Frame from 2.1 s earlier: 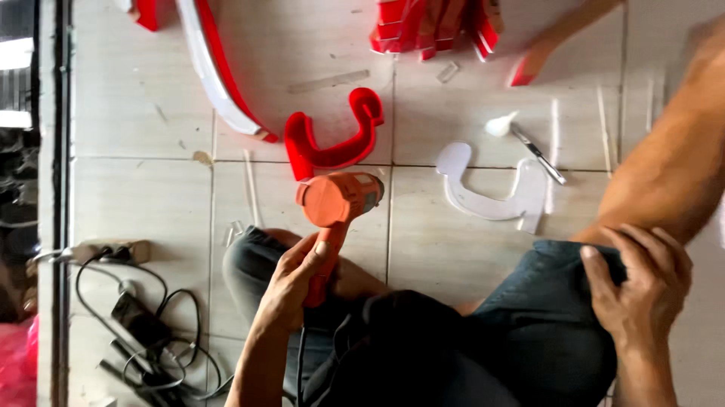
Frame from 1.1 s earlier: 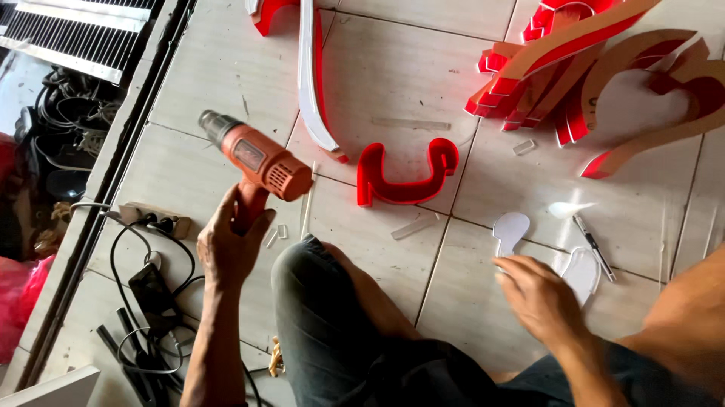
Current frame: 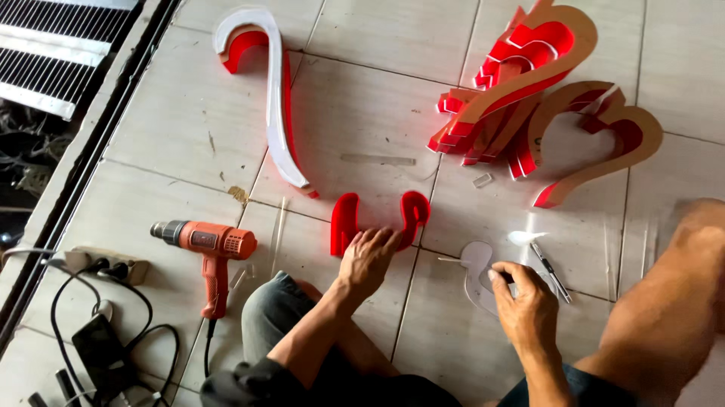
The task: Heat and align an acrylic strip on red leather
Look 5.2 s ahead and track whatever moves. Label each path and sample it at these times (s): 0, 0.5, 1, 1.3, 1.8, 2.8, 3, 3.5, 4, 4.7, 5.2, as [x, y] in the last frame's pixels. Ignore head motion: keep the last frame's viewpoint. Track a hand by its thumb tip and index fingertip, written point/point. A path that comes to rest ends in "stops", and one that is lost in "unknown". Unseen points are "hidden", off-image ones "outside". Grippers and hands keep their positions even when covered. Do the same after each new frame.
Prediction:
red U-shaped channel letter: [376, 230] [366, 245] stops
short clear acrylic strip: [455, 261] [421, 226] [418, 229] [417, 229] hidden hidden hidden hidden hidden hidden hidden
left hand: [382, 253]/[399, 232] [410, 240]/[406, 239] [414, 240]/[406, 240] [412, 238]/[405, 240] [411, 232]/[405, 233] [406, 229]/[404, 219] [406, 229]/[402, 217] [406, 228]/[396, 215] [406, 228]/[396, 209] stops
right hand: [496, 275]/[497, 272] [453, 240]/[455, 234] [429, 235]/[434, 231] [429, 233]/[436, 233] [431, 230]/[436, 228] [426, 229]/[431, 231] [426, 224]/[434, 220] [425, 225]/[431, 228] stops

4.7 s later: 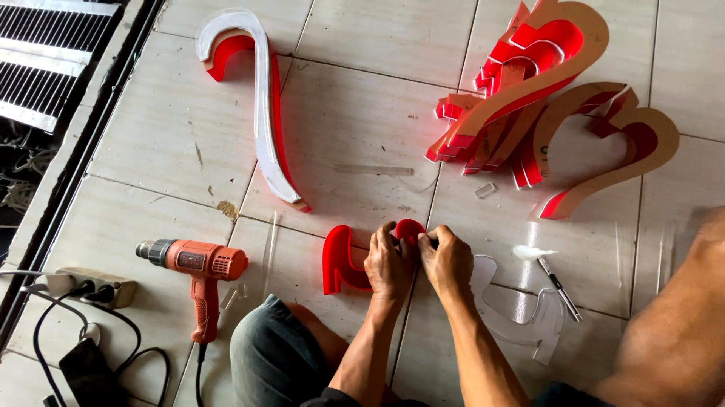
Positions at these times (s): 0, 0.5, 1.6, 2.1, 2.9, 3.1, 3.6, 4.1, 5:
left hand: [402, 241]/[393, 225] [402, 241]/[394, 225] [413, 251]/[408, 231] [412, 255]/[412, 236] [412, 253]/[411, 234] [413, 253]/[410, 234] [414, 253]/[415, 238] [424, 260]/[431, 246] [414, 254]/[410, 234]
right hand: [421, 237]/[427, 242] [420, 237]/[426, 242] [433, 248]/[437, 252] [432, 253]/[436, 257] [432, 253]/[439, 259] stops

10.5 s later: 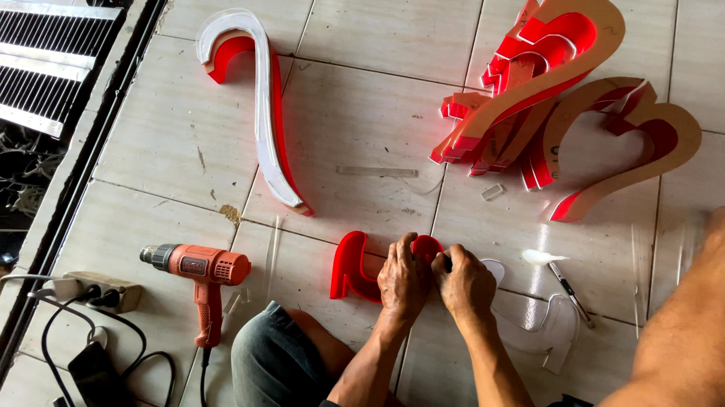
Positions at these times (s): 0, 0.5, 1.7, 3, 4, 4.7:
white flat U-shaped letter panel: [527, 338] [527, 338] [527, 338] [488, 326] [502, 310] [496, 304]
short clear acrylic strip: hidden hidden hidden [476, 313] [450, 298] [450, 295]
left hand: [418, 260]/[414, 236] [418, 259]/[414, 235] [417, 259]/[407, 234] [453, 333]/[445, 310] [438, 325]/[435, 313] [437, 319]/[437, 308]
right hand: [440, 258]/[446, 263] [440, 257]/[447, 262] [430, 260]/[434, 260] [485, 317]/[487, 317] [463, 318]/[463, 310] [465, 313]/[466, 302]

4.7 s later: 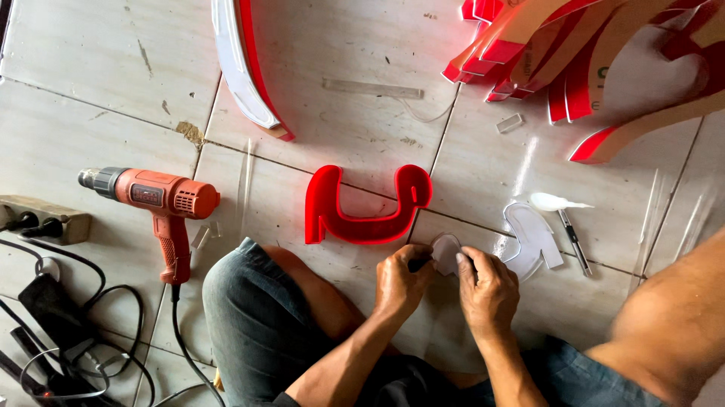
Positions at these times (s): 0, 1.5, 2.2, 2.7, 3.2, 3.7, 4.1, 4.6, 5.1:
small white glue bottle: [551, 201] [551, 201] [551, 201] [551, 201] [551, 201] [551, 201] [555, 201] [477, 316] [471, 300]
left hand: [433, 265]/[433, 252] [429, 270]/[452, 242] [432, 271]/[459, 245] [437, 271]/[457, 248] [437, 274]/[456, 248] [434, 270]/[461, 252] [437, 267]/[462, 251] [435, 265]/[462, 247] [441, 269]/[464, 254]
right hand: [462, 259]/[464, 248] [468, 261]/[466, 252] [470, 263]/[466, 250] [469, 264]/[467, 255] [466, 260]/[465, 257] [511, 249]/[520, 240] [541, 207]/[560, 194] [475, 337]/[474, 314] [467, 310]/[469, 295]

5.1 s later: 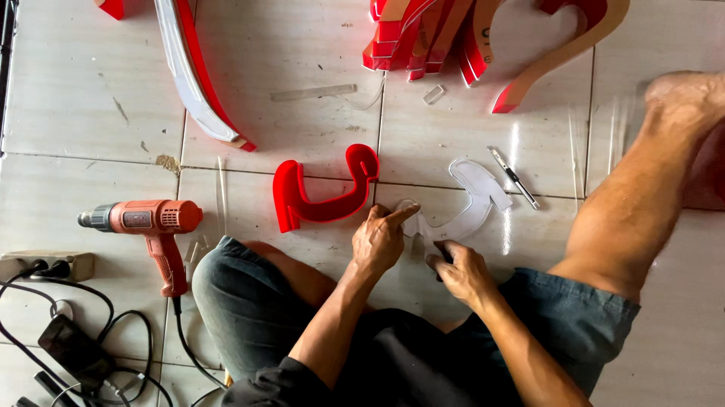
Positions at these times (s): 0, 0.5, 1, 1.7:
right hand: [427, 256]/[432, 247] [429, 256]/[433, 249] [417, 245]/[419, 236] [444, 249]/[440, 243]

